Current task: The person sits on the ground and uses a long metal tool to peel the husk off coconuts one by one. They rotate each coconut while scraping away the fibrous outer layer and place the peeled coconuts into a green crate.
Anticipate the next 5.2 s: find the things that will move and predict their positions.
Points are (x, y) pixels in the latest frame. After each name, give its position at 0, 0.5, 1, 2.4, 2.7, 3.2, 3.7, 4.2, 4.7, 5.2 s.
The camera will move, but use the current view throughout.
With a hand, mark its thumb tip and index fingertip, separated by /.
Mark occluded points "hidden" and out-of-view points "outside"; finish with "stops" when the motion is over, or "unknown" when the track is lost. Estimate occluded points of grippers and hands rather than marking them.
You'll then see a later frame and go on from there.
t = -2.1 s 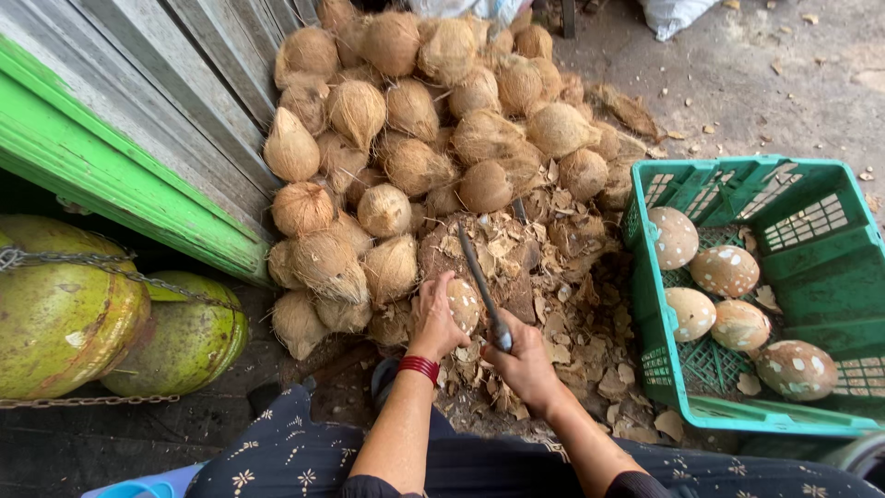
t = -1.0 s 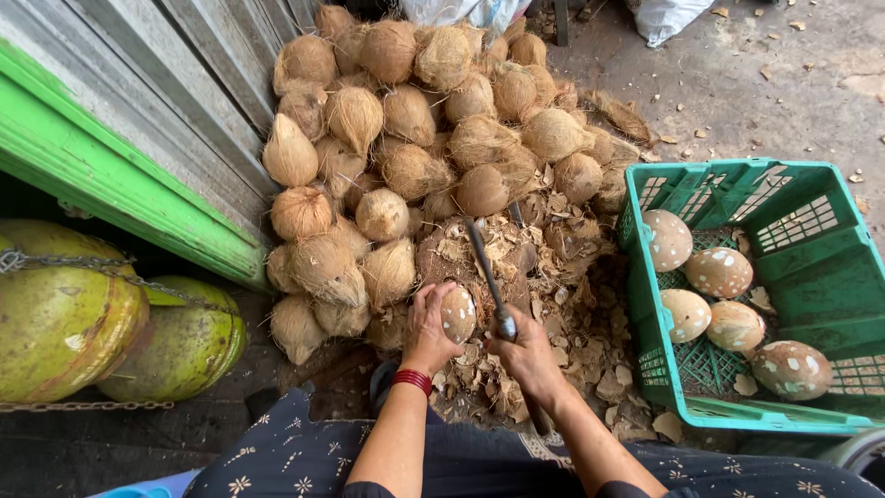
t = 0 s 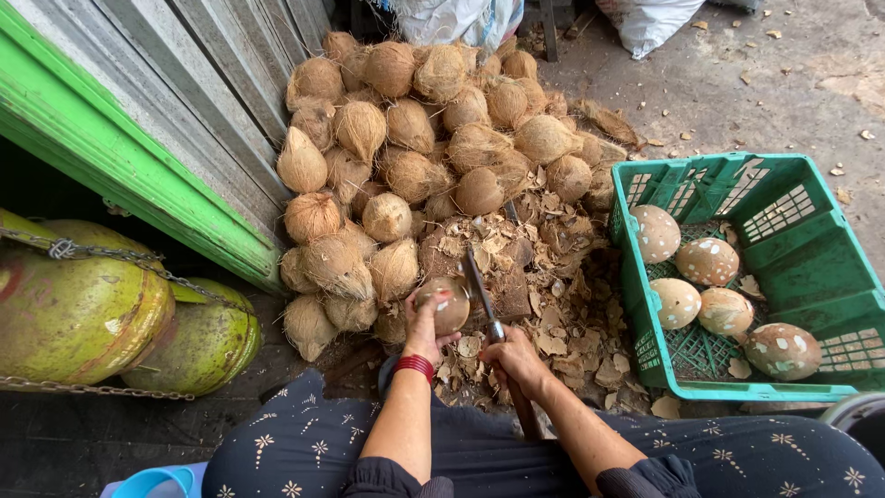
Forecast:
long metal cleaver: (494, 328) (490, 331) (487, 339) (480, 314) (495, 308) (495, 297) (505, 312) (506, 314) (513, 316) (550, 273)
peeled coconut with white spots: (441, 306) (415, 298) (469, 290) (700, 348) stops
brown coconut: (337, 268) (337, 268) (337, 268) (337, 268) (330, 267) (339, 273) (457, 288) (462, 287) stops
left hand: (445, 299)/(423, 291) (376, 291)/(434, 290) (430, 271)/(467, 269) (402, 254)/(374, 244) (337, 250)/(290, 262) (344, 264)/(302, 263) (454, 309)/(448, 259) (481, 321)/(458, 263) (480, 317)/(464, 260) (472, 313)/(451, 255)
right hand: (485, 356)/(487, 351) (484, 356)/(488, 352) (477, 351)/(476, 343) (473, 343)/(478, 336) (491, 333)/(493, 330) (487, 317)/(490, 314) (494, 330)/(498, 321) (498, 341)/(494, 331) (506, 341)/(508, 334) (511, 309)/(518, 310)

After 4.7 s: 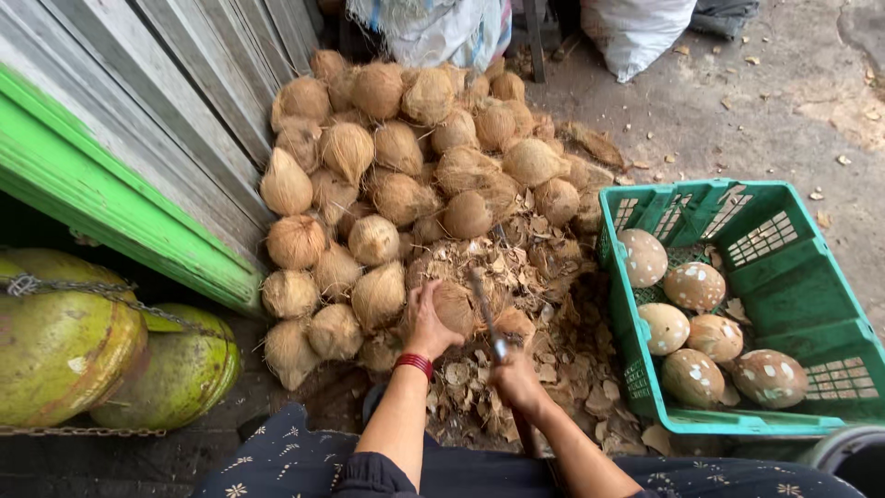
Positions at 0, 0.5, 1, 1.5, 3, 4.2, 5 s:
long metal cleaver: (496, 340) (532, 298) (495, 342) (512, 346) (477, 332) (563, 365) (554, 340)
brown coconut: (449, 308) (445, 306) (437, 301) (448, 317) (428, 315) (418, 324) (424, 295)
left hand: (463, 340)/(446, 282) (455, 336)/(432, 278) (421, 322)/(442, 278) (432, 345)/(453, 295) (457, 339)/(417, 298) (435, 329)/(411, 293) (438, 286)/(419, 275)
right hand: (490, 367)/(491, 358) (494, 336)/(501, 337) (488, 374)/(492, 373) (506, 370)/(504, 369) (477, 374)/(475, 359) (430, 331)/(431, 292) (531, 348)/(557, 335)

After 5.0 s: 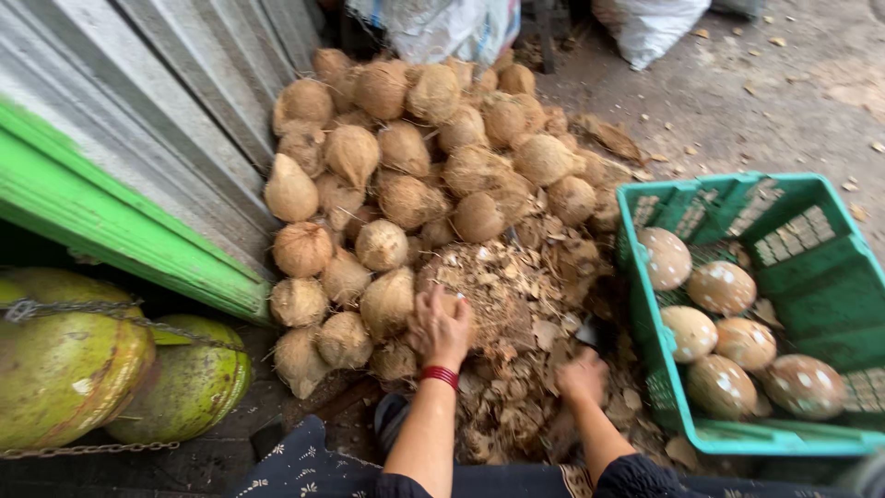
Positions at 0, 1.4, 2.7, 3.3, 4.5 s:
long metal cleaver: (582, 360) (515, 302) (502, 325) (523, 325) (503, 355)
brown coconut: (445, 321) (431, 340) (449, 333) (452, 328) (458, 328)
left hand: (459, 306)/(439, 294) (454, 365)/(411, 314) (470, 355)/(438, 301) (470, 356)/(436, 305) (478, 355)/(449, 301)
right hand: (557, 368)/(584, 354) (505, 358)/(508, 354) (500, 379)/(506, 382) (501, 376)/(503, 381) (501, 386)/(504, 384)

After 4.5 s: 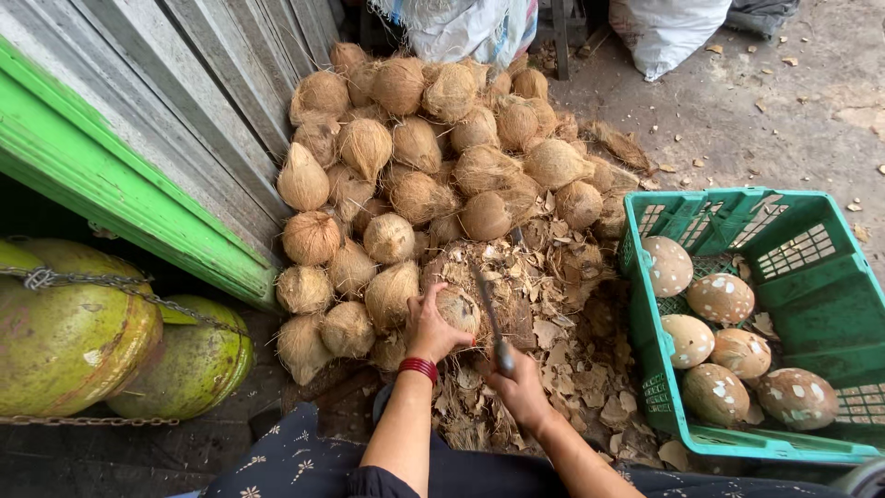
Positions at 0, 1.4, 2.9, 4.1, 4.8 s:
left hand: (472, 341)/(446, 287) (463, 339)/(433, 284) (467, 350)/(447, 295) (452, 354)/(434, 289) (464, 333)/(427, 284)

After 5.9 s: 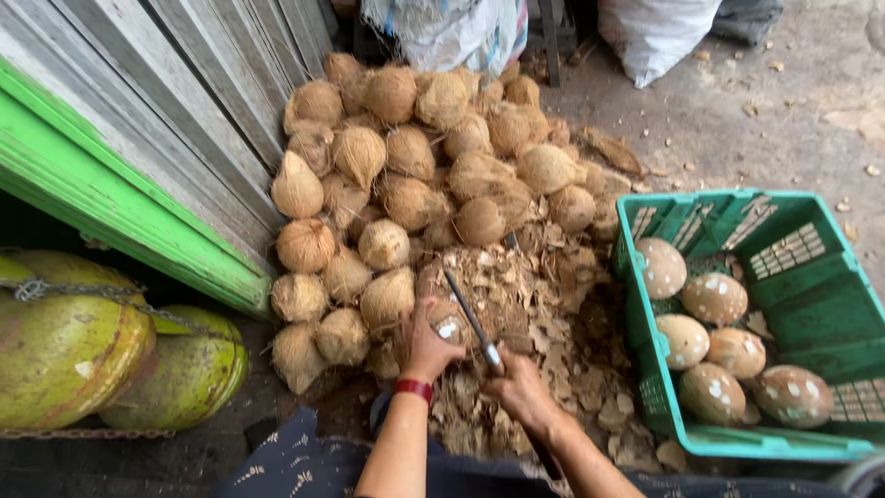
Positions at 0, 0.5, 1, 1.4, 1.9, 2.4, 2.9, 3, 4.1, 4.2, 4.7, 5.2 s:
long metal cleaver: (488, 350) (501, 344) (497, 340) (495, 350) (486, 332) (476, 312) (472, 313) (476, 338) (499, 329) (486, 344) (475, 323) (507, 340)
left hand: (465, 341)/(440, 286) (473, 347)/(428, 290) (466, 343)/(432, 293) (468, 348)/(434, 294) (468, 337)/(422, 292) (463, 344)/(419, 289) (461, 335)/(414, 288) (458, 338)/(415, 287) (459, 334)/(429, 287) (460, 334)/(432, 287) (464, 340)/(438, 285) (459, 349)/(436, 296)
right hand: (489, 377)/(483, 367) (502, 383)/(500, 376) (493, 378)/(500, 376) (485, 380)/(487, 377) (486, 357)/(488, 361) (479, 356)/(486, 360) (473, 356)/(484, 360) (478, 372)/(477, 361) (487, 356)/(500, 363) (490, 380)/(481, 370) (481, 368)/(484, 365) (504, 372)/(506, 367)

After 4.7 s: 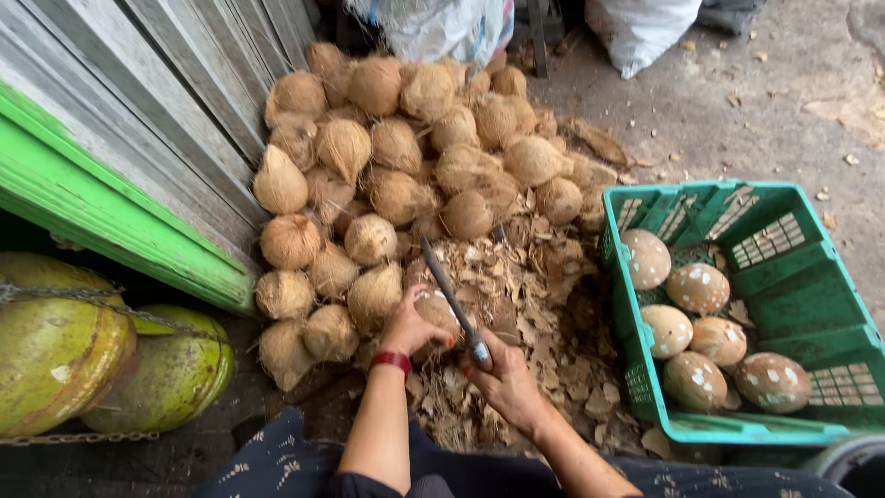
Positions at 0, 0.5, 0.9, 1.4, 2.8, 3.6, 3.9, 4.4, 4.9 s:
long metal cleaver: (465, 326) (497, 343) (478, 343) (484, 337) (482, 338) (484, 349) (453, 318) (482, 341) (489, 329)
left hand: (455, 344)/(429, 289) (450, 353)/(426, 301) (452, 356)/(434, 291) (453, 350)/(418, 288) (457, 346)/(423, 293) (451, 339)/(410, 294) (456, 349)/(431, 298) (456, 346)/(427, 294) (451, 351)/(421, 294)
right hand: (472, 372)/(474, 369) (495, 376)/(497, 371) (477, 380)/(470, 366) (471, 373)/(473, 370) (478, 364)/(490, 375) (485, 390)/(482, 378) (472, 368)/(472, 369) (486, 385)/(491, 377) (476, 364)/(486, 366)

